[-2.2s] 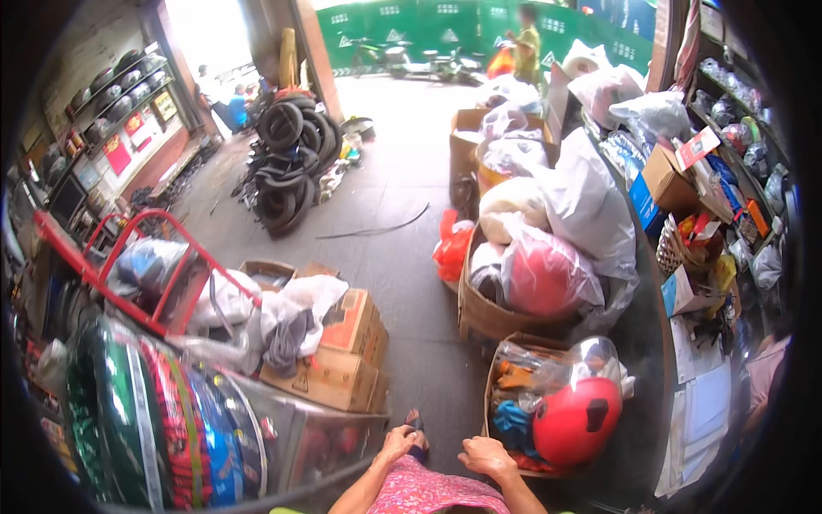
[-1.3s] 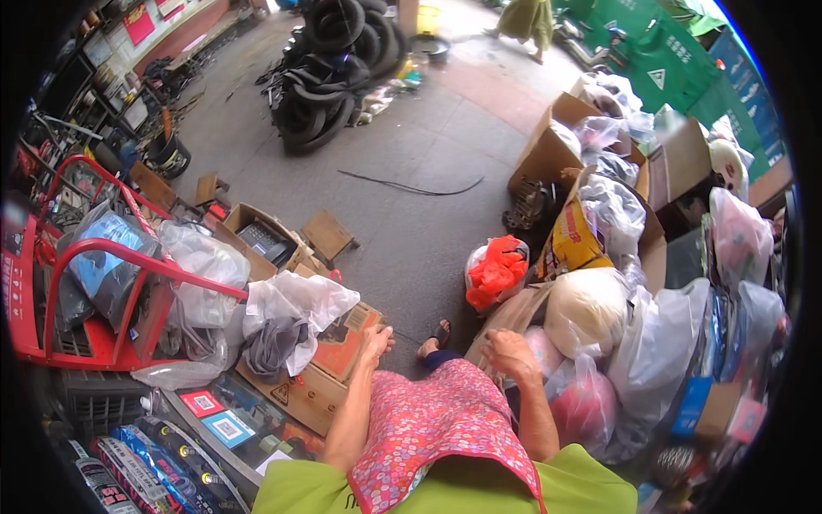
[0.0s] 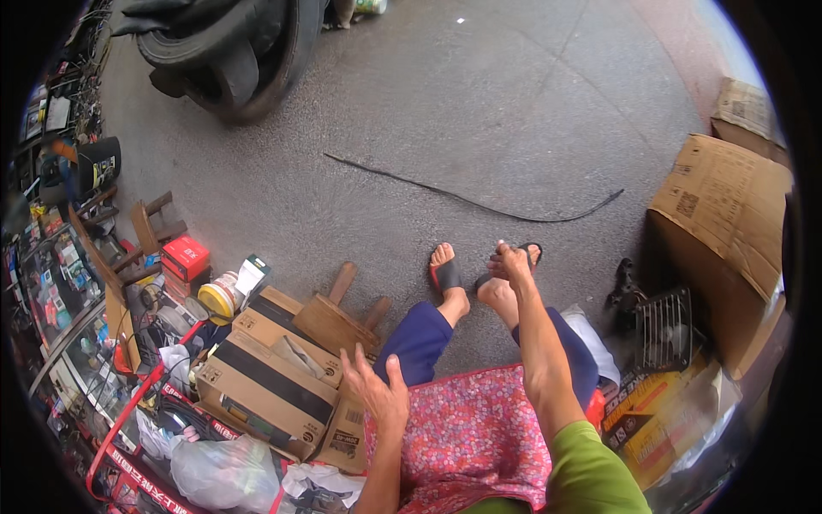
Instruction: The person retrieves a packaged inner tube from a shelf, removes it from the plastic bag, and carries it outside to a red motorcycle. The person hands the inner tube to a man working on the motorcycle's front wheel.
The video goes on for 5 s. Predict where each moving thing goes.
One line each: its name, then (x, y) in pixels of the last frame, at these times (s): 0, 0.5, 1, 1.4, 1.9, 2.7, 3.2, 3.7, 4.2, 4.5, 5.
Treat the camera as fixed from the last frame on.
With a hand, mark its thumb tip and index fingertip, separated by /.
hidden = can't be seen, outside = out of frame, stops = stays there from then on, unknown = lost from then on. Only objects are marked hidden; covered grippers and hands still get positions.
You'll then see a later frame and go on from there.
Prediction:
black cable: (478, 206) (481, 216) (591, 406) hidden hidden hidden hidden hidden hidden hidden hidden
left hand: (394, 359)/(356, 347) (395, 342)/(357, 338) (455, 341)/(497, 351) unknown
right hand: (499, 238)/(495, 251) (507, 223)/(503, 224) (662, 340)/(648, 341) unknown

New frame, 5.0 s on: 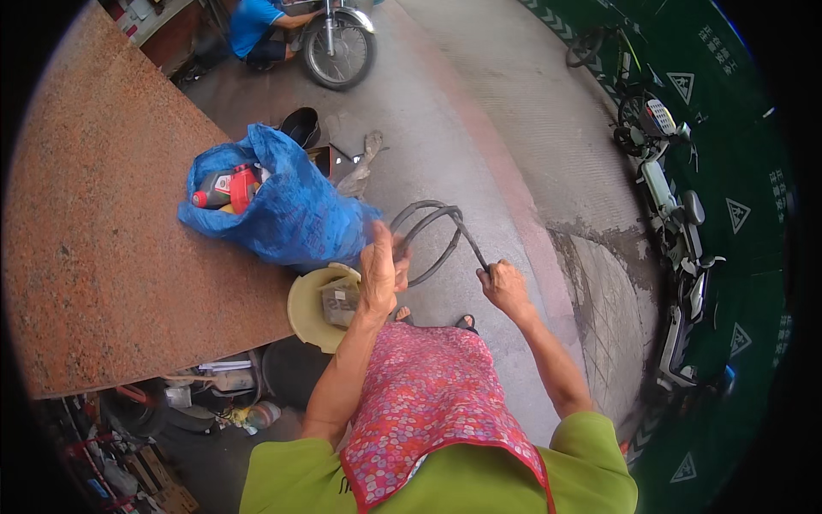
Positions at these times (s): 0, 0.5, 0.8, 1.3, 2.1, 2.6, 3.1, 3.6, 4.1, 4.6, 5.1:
black cable: (432, 231) (443, 210) (385, 230) (388, 228) (377, 245) (338, 267) (320, 313) (344, 278) hidden hidden hidden
left hand: (379, 224)/(405, 251) (395, 248)/(438, 242) (356, 294)/(398, 276) (352, 290)/(397, 281) (346, 291)/(390, 292) (311, 312)/(342, 316) (306, 351)/(325, 341) (380, 260)/(385, 269) (388, 145)/(390, 154) (382, 28)/(378, 35) (375, 39)/(374, 46)
right hand: (480, 268)/(491, 277) (443, 181)/(430, 196) (396, 204)/(395, 240) (391, 171)/(397, 202) (403, 206)/(415, 156) (364, 248)/(350, 238) (416, 258)/(419, 248) (538, 221)/(545, 226) (448, 85)/(451, 89) (485, 78)/(488, 83) (434, 4)/(436, 7)

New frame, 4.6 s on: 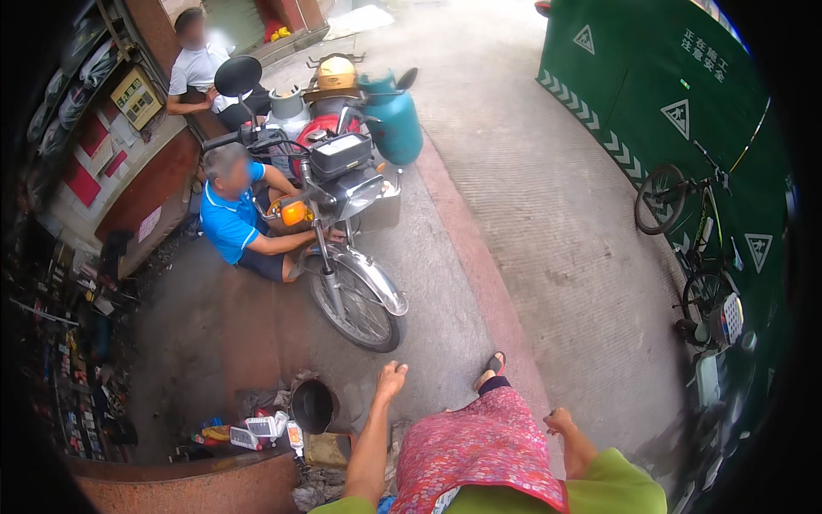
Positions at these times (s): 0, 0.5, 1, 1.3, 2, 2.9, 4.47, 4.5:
left hand: (406, 364)/(401, 366) (398, 352)/(398, 361) (395, 308)/(398, 314) (398, 301)/(395, 308) (413, 256)/(418, 267) (511, 418)/(519, 412) (242, 364)/(245, 368) (236, 358)/(240, 362)
right hand: (547, 421)/(548, 427) (494, 240)/(496, 246) (364, 129)/(360, 137) (363, 136)/(360, 145) (350, 149)/(350, 159) (330, 143)/(338, 125) (271, 144)/(280, 144) (265, 143)/(274, 142)

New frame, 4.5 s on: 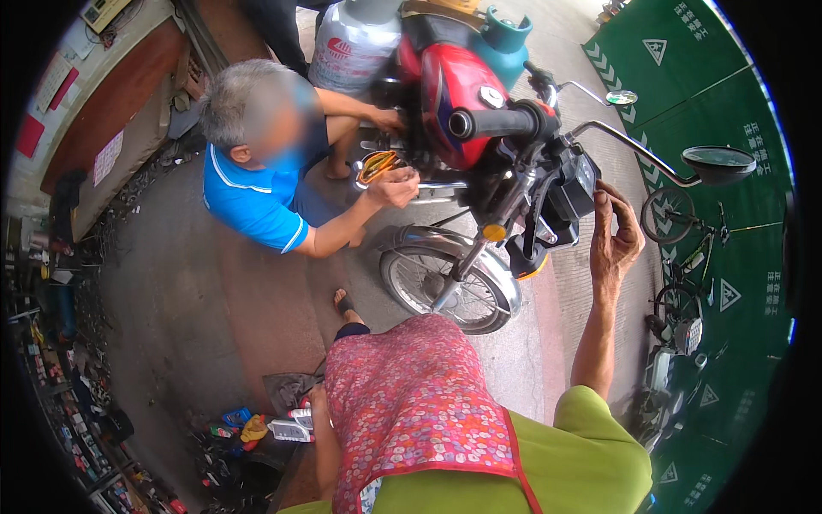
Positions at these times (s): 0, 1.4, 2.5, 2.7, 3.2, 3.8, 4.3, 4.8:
red motorcycle's handlebar: (539, 128) (514, 121) (521, 135) (521, 135) (528, 141) stops
left hand: (322, 381)/(322, 380) (266, 308)/(266, 318) (251, 267)/(250, 271) (250, 270)/(248, 273) (248, 275)/(246, 277) (253, 290)/(251, 293) (253, 309)/(250, 312) (254, 306)/(253, 308)
right hand: (599, 196)/(597, 192) (436, 108)/(455, 138) (449, 107)/(473, 133) (453, 73)/(467, 123) (461, 70)/(468, 114) (311, 245)/(325, 266) (305, 270)/(312, 271) (312, 295)/(322, 296)

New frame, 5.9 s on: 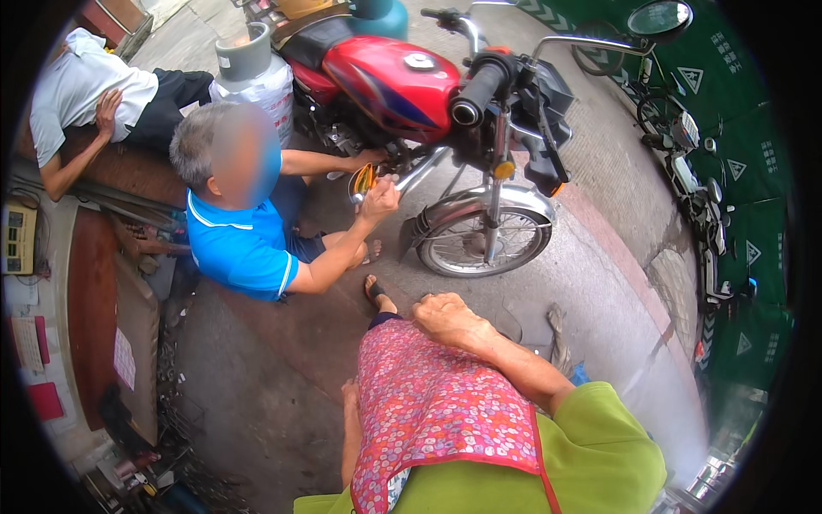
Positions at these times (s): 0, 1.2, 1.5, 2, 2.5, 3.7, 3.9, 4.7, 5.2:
left hand: (358, 376)/(356, 379) (363, 318)/(360, 321) (425, 288)/(420, 291) (550, 274)/(538, 277) (574, 211)/(565, 217) (466, 96)/(528, 137) (471, 112)/(541, 136) (393, 96)/(373, 130) (475, 34)/(456, 53)
right hand: (424, 320)/(427, 317) (496, 304)/(503, 308) (573, 318)/(575, 321) (651, 271)/(653, 275) (636, 202)/(637, 203) (433, 21)/(413, 10) (432, 32)/(415, 32) (498, 39)/(493, 37) (510, 38)/(506, 37)

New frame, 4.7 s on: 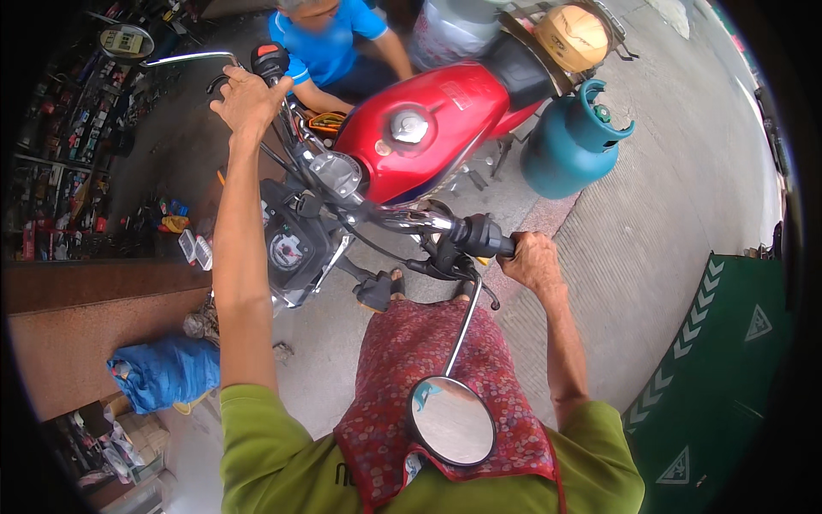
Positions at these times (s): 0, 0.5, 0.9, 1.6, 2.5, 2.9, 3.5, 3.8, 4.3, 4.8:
left hand: (290, 83)/(227, 72) (315, 119)/(279, 102) (394, 217)/(360, 179) (380, 204)/(383, 185) (407, 196)/(394, 213) (408, 200)/(393, 218) (401, 191)/(392, 207) (389, 192)/(389, 207) (411, 191)/(401, 207) (392, 161)/(403, 174)
right hand: (506, 255)/(513, 250) (509, 273)/(514, 271) (502, 270)/(510, 265) (492, 263)/(502, 255) (495, 257)/(502, 248) (497, 256)/(505, 249) (479, 256)/(495, 260) (470, 269)/(486, 264) (491, 236)/(504, 232) (497, 199)/(503, 171)

